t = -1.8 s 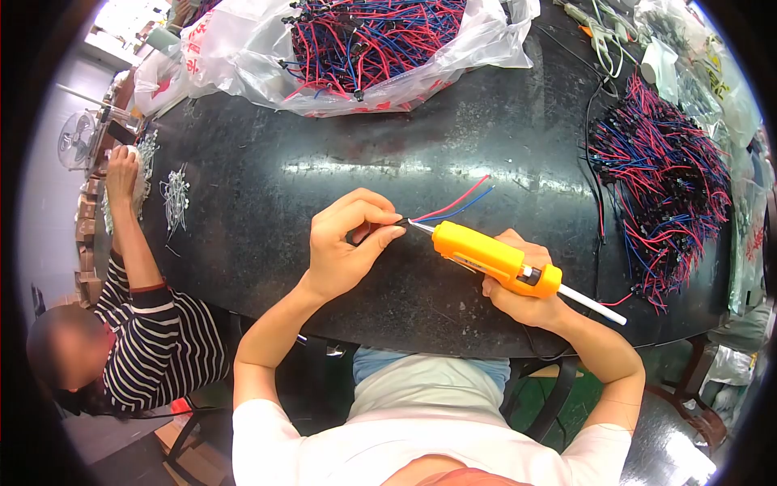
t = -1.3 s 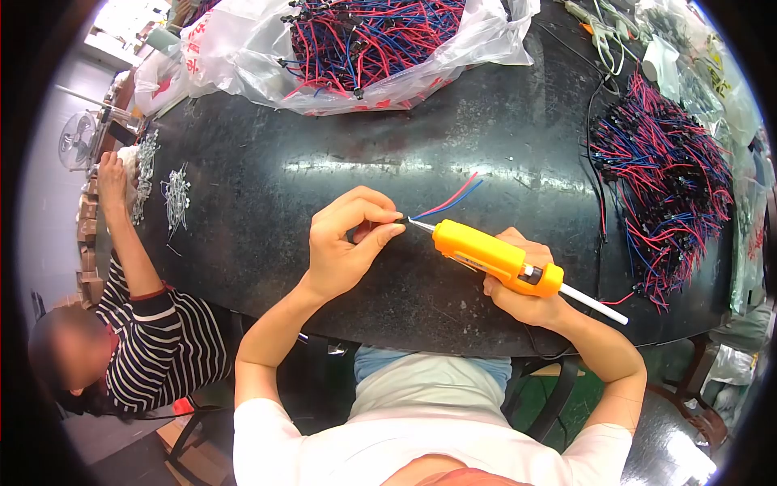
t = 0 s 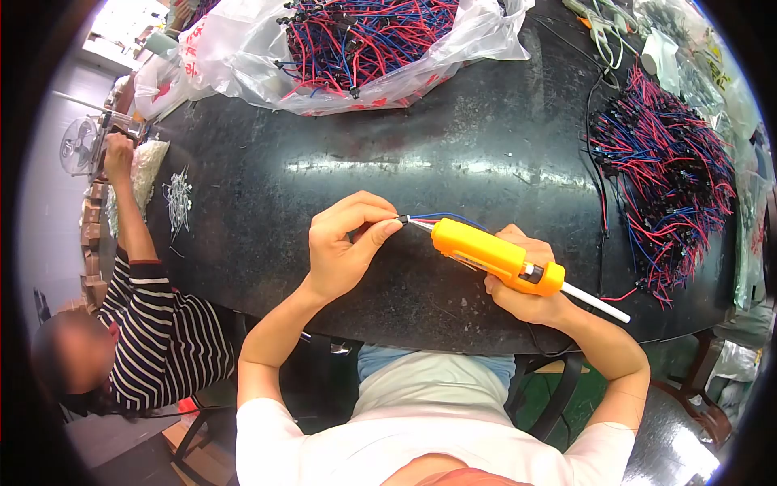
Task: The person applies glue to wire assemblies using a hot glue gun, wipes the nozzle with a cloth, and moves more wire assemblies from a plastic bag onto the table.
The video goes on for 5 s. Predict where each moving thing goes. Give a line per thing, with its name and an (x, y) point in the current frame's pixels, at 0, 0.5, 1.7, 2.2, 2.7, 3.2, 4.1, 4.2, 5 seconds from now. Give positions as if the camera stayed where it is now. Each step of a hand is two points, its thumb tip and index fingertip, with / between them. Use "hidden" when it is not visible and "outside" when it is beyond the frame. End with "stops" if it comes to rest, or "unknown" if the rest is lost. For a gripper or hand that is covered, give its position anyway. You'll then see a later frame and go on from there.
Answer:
orange hot glue gun: (492, 255) (492, 255) (486, 251) (480, 251) (500, 235) (519, 222) (485, 214) (461, 213) (443, 200)
red and blue wire assembly: (435, 217) (435, 215) (430, 209) (440, 206) (398, 178) outside hidden hidden hidden
small white cloth: hidden hidden hidden hidden hidden hidden (309, 142) (332, 167) (368, 185)
left hand: (395, 221)/(392, 220) (394, 221)/(391, 220) (378, 212)/(385, 207) (392, 220)/(396, 210) (358, 192)/(365, 190) (282, 36)/(279, 19) (307, 149)/(313, 129) (321, 181)/(331, 151) (365, 207)/(376, 167)
right hand: (489, 281)/(497, 277) (490, 283)/(496, 279) (473, 277)/(480, 270) (468, 276)/(482, 271) (481, 275)/(474, 257) (508, 262)/(494, 255) (479, 254)/(469, 242) (458, 255)/(445, 243) (443, 244)/(429, 235)

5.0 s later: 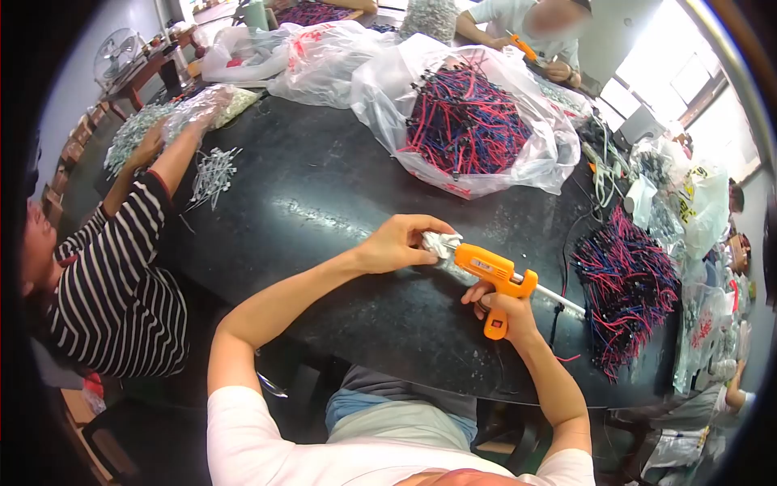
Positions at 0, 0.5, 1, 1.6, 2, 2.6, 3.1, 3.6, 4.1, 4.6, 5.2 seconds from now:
orange hot glue gun: (494, 271) (487, 281) (563, 268) (579, 308) (577, 308) (575, 308) (573, 308) (627, 355) (622, 370) (580, 357) (579, 361)
small white cloth: (439, 245) (435, 256) (353, 165) (343, 134) (335, 109) (335, 109) (335, 109) (335, 109) hidden hidden hidden
left hand: (438, 260)/(455, 235) (438, 258)/(445, 250) (356, 156)/(354, 151) (243, 41)/(256, 14) unknown
right hand: (486, 301)/(477, 293) (482, 313)/(473, 304) (553, 294)/(541, 287) (568, 319)/(560, 312) (564, 318)/(560, 312) (559, 320)/(551, 317) (559, 322)/(553, 318) (613, 365)/(609, 360) (606, 379)/(594, 367) (565, 365)/(561, 353) (562, 375)/(562, 361)

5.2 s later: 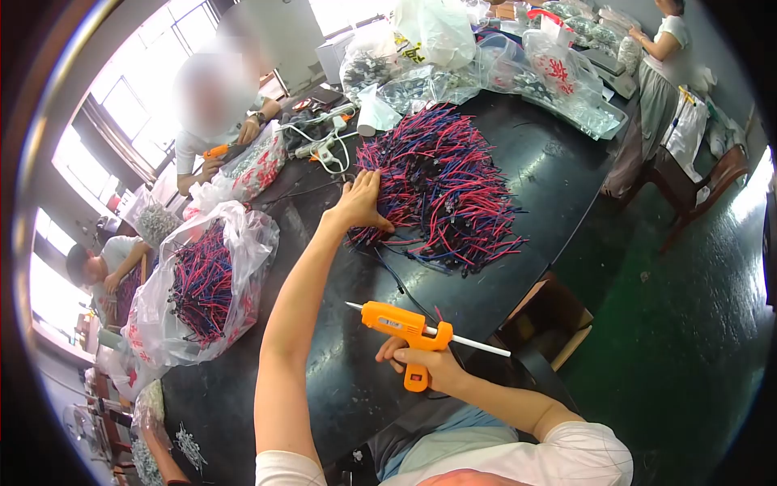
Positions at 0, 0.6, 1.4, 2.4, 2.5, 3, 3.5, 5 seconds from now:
orange hot glue gun: (404, 326) (403, 327) (404, 329) (405, 330) (402, 331) (368, 345) (304, 318) (307, 316)
bunch of red and blue wires: (379, 200) (381, 192) (387, 177) (267, 291) (252, 342) (230, 399) (245, 396) (236, 400)
clear plastic bag of wires: (204, 284) (204, 284) (204, 284) (204, 284) (204, 284) (204, 284) (204, 284) (201, 258)
left hand: (389, 231)/(376, 168) (392, 220)/(383, 181) (393, 205)/(377, 182) (275, 295)/(262, 267) (254, 345)/(244, 318) (228, 393)/(224, 389) (219, 407)/(214, 401) (141, 288)/(141, 283)
right hand: (398, 356)/(386, 347) (398, 357)/(387, 353) (397, 359)/(388, 354) (397, 358)/(389, 356) (396, 357)/(387, 356) (376, 366)/(367, 366) (312, 342)/(305, 333) (313, 340)/(309, 334)

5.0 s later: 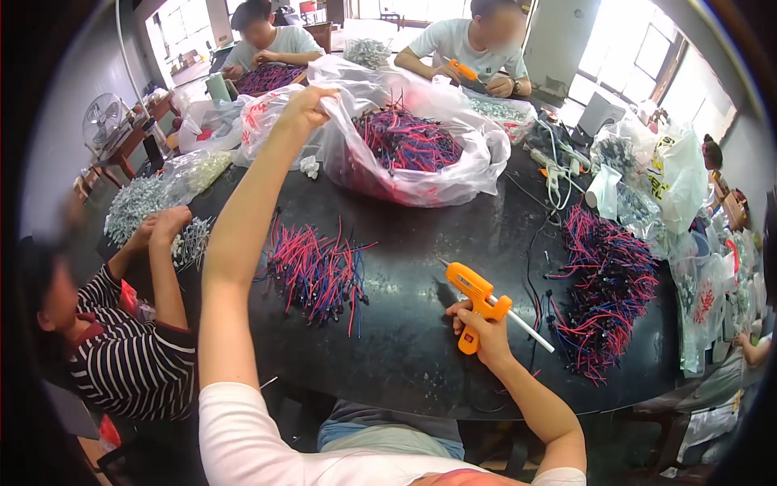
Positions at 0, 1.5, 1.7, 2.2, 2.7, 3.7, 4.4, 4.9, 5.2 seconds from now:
orange hot glue gun: (476, 292) (479, 293) (479, 293) (495, 297) (459, 323) stops
clear plastic bag of wires: (409, 137) (396, 164) stops
red and blue wire assembly: hidden (357, 297) (369, 300) (419, 288) (418, 275) hidden (427, 286) stops
left hand: (327, 93)/(329, 89) (338, 286)/(354, 277) (343, 286)/(354, 278) (396, 293)/(393, 285) (388, 286)/(384, 276) unknown
right hand: (461, 313)/(458, 303) (463, 312)/(465, 304) (463, 312)/(464, 304) (478, 323)/(470, 315) (447, 344)/(443, 325) (445, 340)/(442, 331) stops

